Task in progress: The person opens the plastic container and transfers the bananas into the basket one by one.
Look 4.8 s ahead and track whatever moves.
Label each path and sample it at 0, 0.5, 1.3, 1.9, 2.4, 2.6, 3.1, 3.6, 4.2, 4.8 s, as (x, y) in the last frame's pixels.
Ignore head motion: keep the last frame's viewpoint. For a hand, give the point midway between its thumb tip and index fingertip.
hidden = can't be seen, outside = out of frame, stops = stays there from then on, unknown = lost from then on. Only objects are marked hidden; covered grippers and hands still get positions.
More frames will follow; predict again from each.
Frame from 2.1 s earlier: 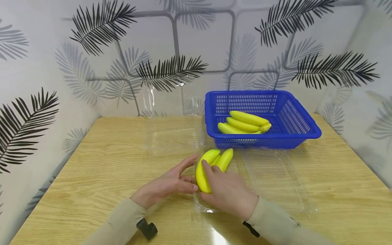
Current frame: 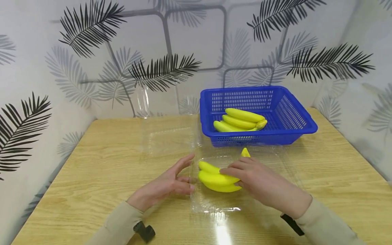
bunch of yellow bananas: (222, 177) (222, 175) (226, 160) (232, 138) (238, 122) (240, 119) (240, 120) (239, 117) (244, 112) (244, 112)
right hand: (228, 174) (227, 170) (233, 156) (242, 137) (245, 121) (244, 118) (242, 118) (238, 122) (241, 123) (243, 122)

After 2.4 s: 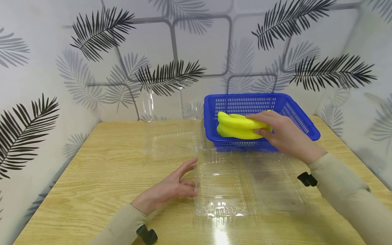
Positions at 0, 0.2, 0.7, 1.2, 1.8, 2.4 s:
bunch of yellow bananas: (241, 127) (243, 124) (243, 125) (242, 122) (247, 117) (247, 117)

